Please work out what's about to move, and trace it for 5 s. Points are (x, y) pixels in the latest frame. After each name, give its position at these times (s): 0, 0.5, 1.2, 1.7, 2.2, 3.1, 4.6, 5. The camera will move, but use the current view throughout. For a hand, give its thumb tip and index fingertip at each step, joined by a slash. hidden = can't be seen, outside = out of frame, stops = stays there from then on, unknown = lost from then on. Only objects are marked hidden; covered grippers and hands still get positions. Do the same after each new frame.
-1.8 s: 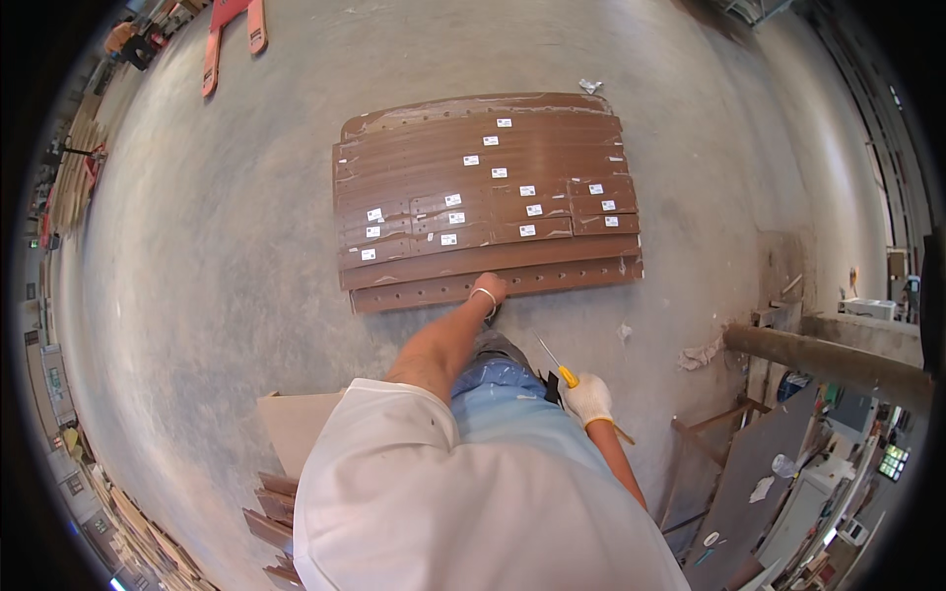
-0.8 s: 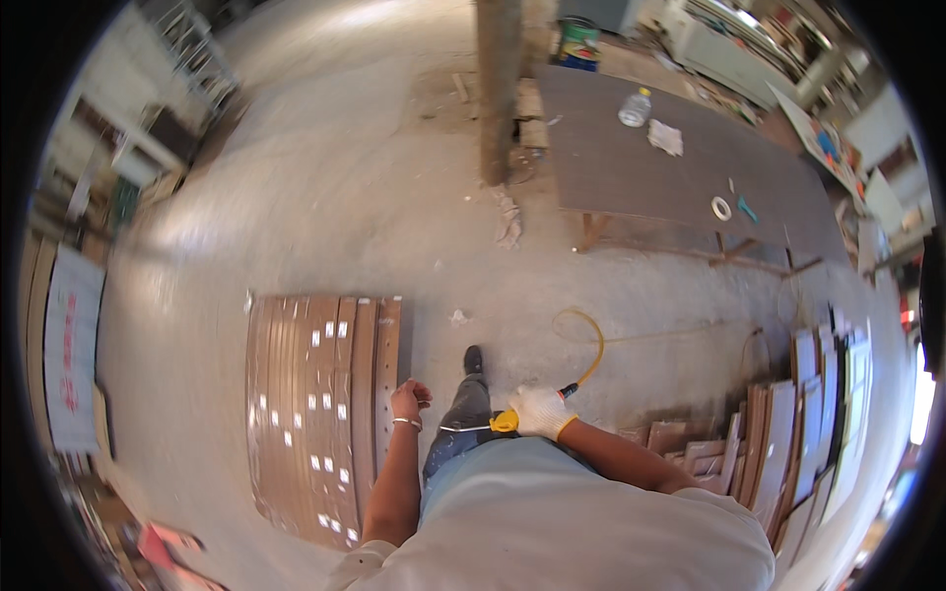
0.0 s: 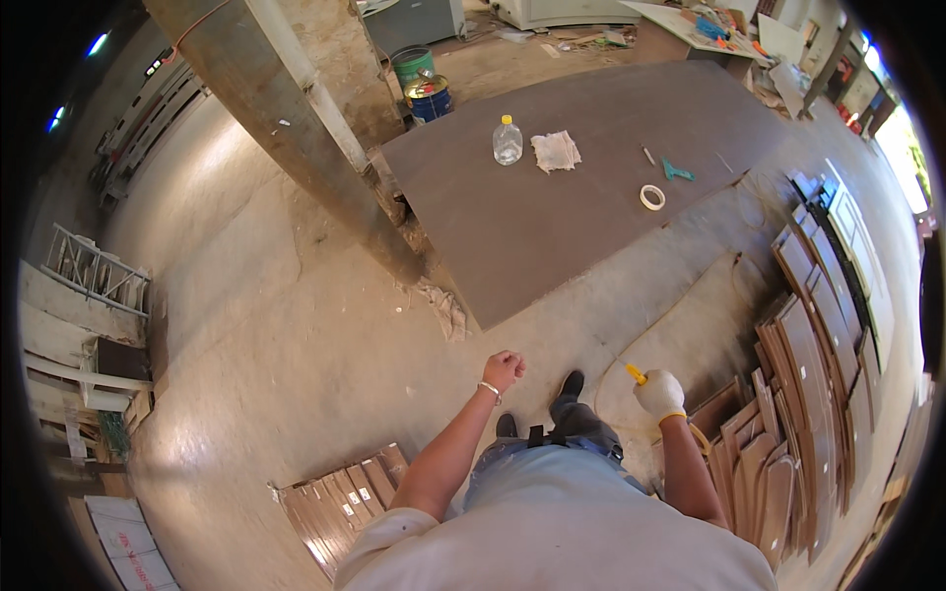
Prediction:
yellow air blow gun with hose: (636, 374) (598, 318) (651, 316) (650, 291) (654, 218) (644, 266) (719, 244) (729, 247)
whitish cloth rag: (556, 151) (556, 151) (554, 151) (563, 143) (566, 168) (543, 184) (540, 172) (540, 172)
roll of white tape: (652, 197) (652, 197) (652, 197) (652, 197) (652, 197) (652, 197) (627, 188) (630, 189)
teal scraper: (676, 171) (676, 171) (676, 171) (676, 171) (676, 171) (676, 171) (615, 173) (626, 173)
small white marker-like stick: (649, 155) (649, 155) (649, 155) (649, 155) (649, 155) (649, 155) (589, 170) (595, 168)
left hand: (518, 355)/(523, 361) (518, 317)/(524, 319) (537, 172)/(520, 172) (550, 157)/(544, 153) (552, 186)/(547, 178) (520, 201)/(510, 198) (602, 185)/(591, 176) (615, 190)/(596, 173)
right hand: (640, 384)/(645, 384) (608, 325)/(610, 328) (664, 320)/(664, 327) (652, 290)/(656, 300) (651, 219)/(652, 228) (655, 268)/(652, 272) (717, 245)/(718, 259) (728, 250)/(729, 262)

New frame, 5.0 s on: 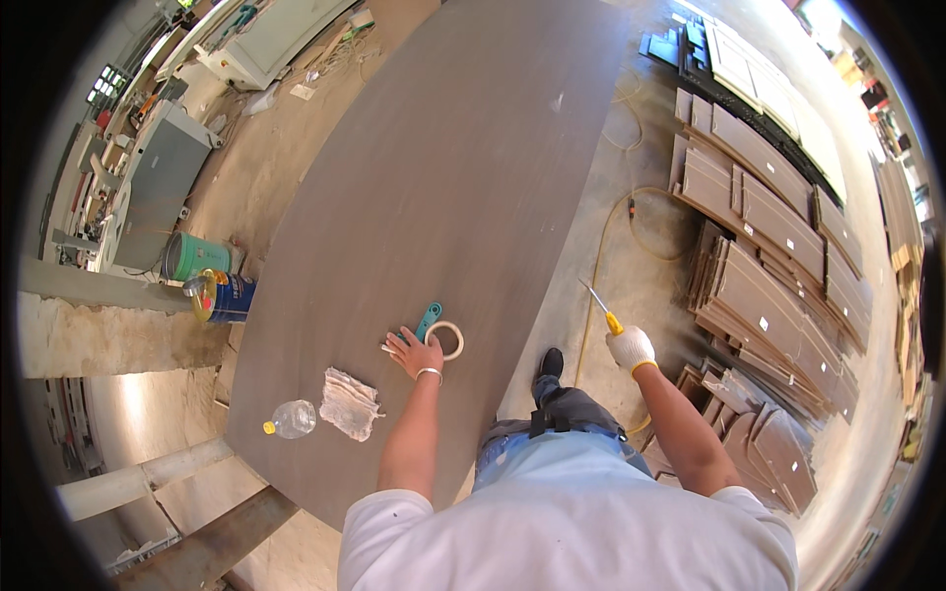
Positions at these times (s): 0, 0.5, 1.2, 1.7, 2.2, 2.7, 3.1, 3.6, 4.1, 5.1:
yellow air blow gun with hose: (613, 324) (673, 250) (616, 274) (621, 302) (647, 306) (603, 356) (567, 404) (552, 452) (545, 458) (514, 474)
whitish cloth rag: (350, 403) (350, 403) (350, 403) (350, 403) (350, 403) (350, 403) (350, 403) (300, 396) (355, 365) (336, 376)
roll of white tape: (445, 340) (466, 369) (478, 356) (488, 322) (499, 286) stops
teal scraper: (429, 319) (457, 344) (466, 332) (475, 300) (484, 267) (471, 281) stops
small white marker-like stick: (390, 349) (410, 355) (421, 345) (431, 315) (441, 283) stops
left hand: (433, 334)/(399, 326) (456, 361)/(428, 339) (468, 347)/(439, 329) unknown
right hand: (612, 335)/(619, 346) (660, 260)/(657, 273) (619, 287)/(620, 296) (620, 309)/(622, 308) (640, 320)/(634, 321) (610, 363)/(609, 359) (574, 403)/(571, 402) (555, 459)/(555, 454) (550, 464)/(549, 461) (522, 477)/(525, 470)

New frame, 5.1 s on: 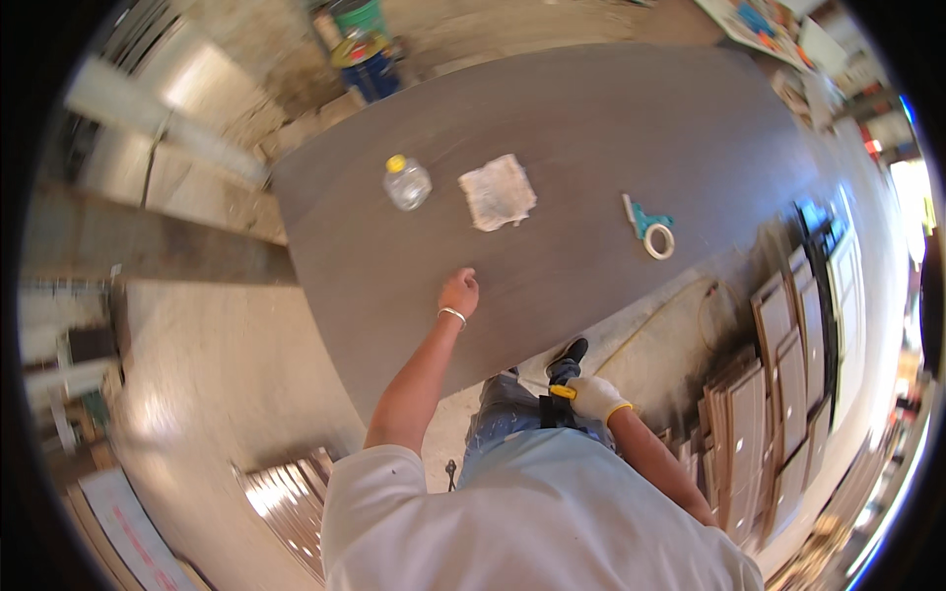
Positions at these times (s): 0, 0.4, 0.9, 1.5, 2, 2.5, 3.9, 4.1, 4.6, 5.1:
yellow air blow gun with hose: (562, 392) (555, 430) (526, 440) (514, 535) outside (565, 583) (473, 564) (466, 557) (464, 560) (417, 545)
large beige board: hidden (558, 581) (558, 581) (558, 581) (558, 581) (558, 581) (558, 581) (537, 562) (529, 557) (490, 561)
left hand: (471, 280)/(471, 268) (471, 224)/(466, 211) (544, 316)/(546, 316) (537, 474)/(534, 469) (544, 476)/(545, 471) (596, 471)/(593, 469) (561, 506)/(567, 501) (564, 502)/(576, 490) (557, 510)/(570, 493) (513, 502)/(526, 491)
right hand: (570, 398)/(571, 395) (567, 443)/(566, 437) (526, 458)/(525, 450) (506, 539)/(503, 536) (510, 590)/(503, 585) (561, 579)/(558, 575) (479, 559)/(478, 556) (472, 552)/(472, 549) (468, 554)/(472, 553) (422, 540)/(425, 540)

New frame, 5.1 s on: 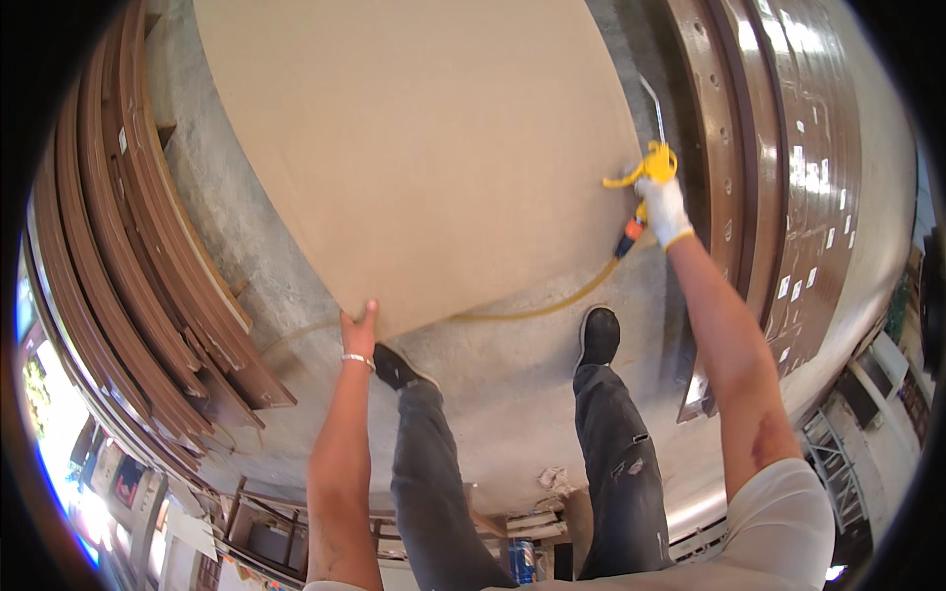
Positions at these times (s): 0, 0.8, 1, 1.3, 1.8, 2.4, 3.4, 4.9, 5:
yellow air blow gun with hose: (658, 164) (666, 226) (666, 224) (679, 210) (678, 226) (690, 197) (693, 208) (211, 582) (198, 578)
large beige board: (421, 126) (457, 106) (453, 108) (458, 109) (462, 137) (468, 101) (480, 117) outside outside
left hand: (374, 297)/(354, 295) (401, 329)/(375, 325) (405, 330)/(381, 325) (425, 331)/(402, 327) (417, 326)/(395, 322) (418, 299)/(395, 298) (431, 312)/(406, 305) (193, 549)/(191, 539) (162, 554)/(160, 548)
right hand: (637, 179)/(628, 166) (650, 237)/(650, 235) (647, 235)/(648, 234) (661, 224)/(662, 223) (659, 238)/(655, 230) (671, 207)/(667, 202) (673, 222)/(669, 212) outside/(219, 581) (205, 588)/(203, 576)

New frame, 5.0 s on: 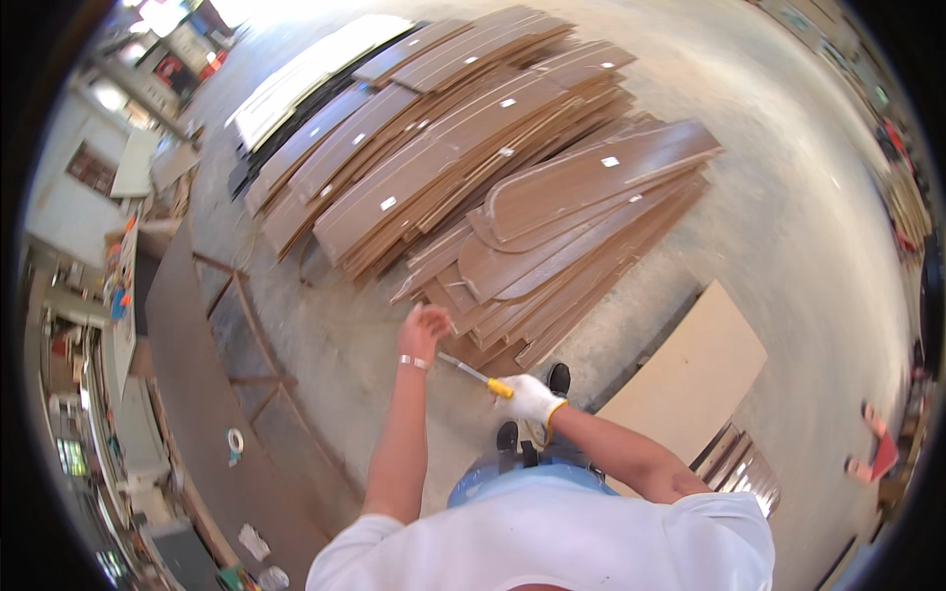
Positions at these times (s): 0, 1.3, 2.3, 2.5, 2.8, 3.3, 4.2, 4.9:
yellow air blow gun with hose: (500, 389) (581, 373) (580, 376) (576, 369) (589, 358) (593, 346) (546, 341) (543, 350)
long brown panel with rounded corner: (596, 173) (596, 173) (604, 166) (609, 168) (610, 169) (608, 191) (555, 231) (546, 228)
left hand: (418, 306)/(435, 311) (500, 342)/(503, 348) (496, 253)/(475, 267) (507, 260)/(486, 277) (520, 269)/(513, 282) (526, 311)/(523, 316) (430, 348)/(438, 360) (416, 315)/(420, 325)
right hand: (501, 396)/(496, 390) (580, 385)/(584, 386) (583, 376)/(588, 381) (581, 371)/(586, 375) (591, 362)/(596, 359) (591, 351)/(598, 348) (560, 340)/(564, 343) (548, 353)/(553, 356)

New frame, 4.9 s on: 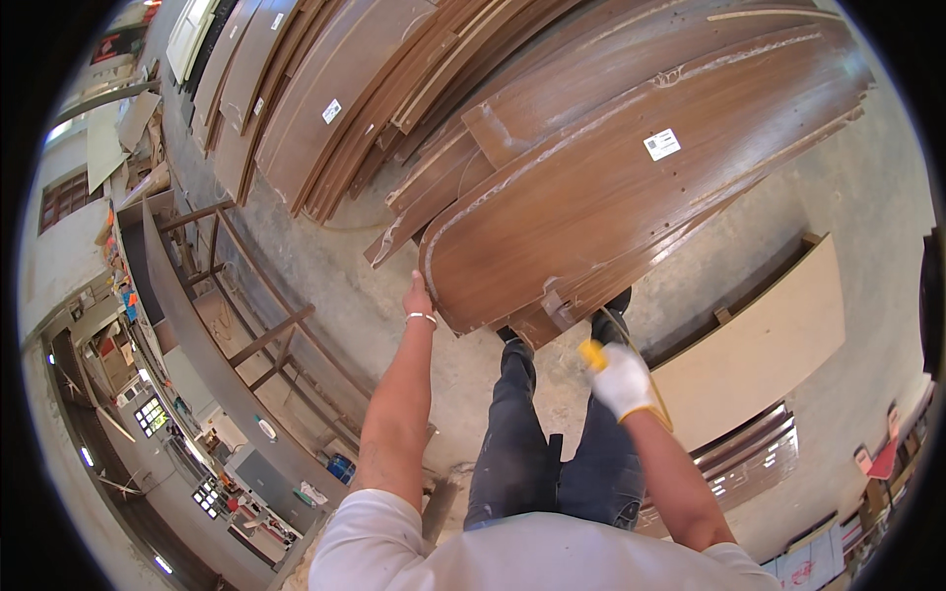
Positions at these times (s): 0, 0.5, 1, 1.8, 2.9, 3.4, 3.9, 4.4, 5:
yellow air blow gun with hose: (594, 355) (698, 323) (679, 334) (721, 327) (795, 260) (738, 331) (623, 427) (483, 501) (449, 493)
long brown panel with rounded corner: (628, 174) (655, 166) (660, 154) (725, 158) (805, 81) (848, 326) (432, 537) (388, 565) outside
left hand: (414, 268)/(425, 271) (442, 255)/(424, 240) (644, 224)/(649, 181) (625, 254)/(624, 195) (616, 125)/(591, 108) (560, 354)/(543, 337) (468, 466)/(467, 456) (414, 524)/(412, 517) (385, 567)/(382, 563)
right hand: (600, 366)/(606, 364) (686, 327)/(689, 332) (683, 336)/(689, 333) (725, 327)/(727, 326) (782, 264)/(776, 268) (723, 339)/(724, 339) (622, 439)/(618, 426) (486, 508)/(486, 500) (457, 501)/(454, 492)

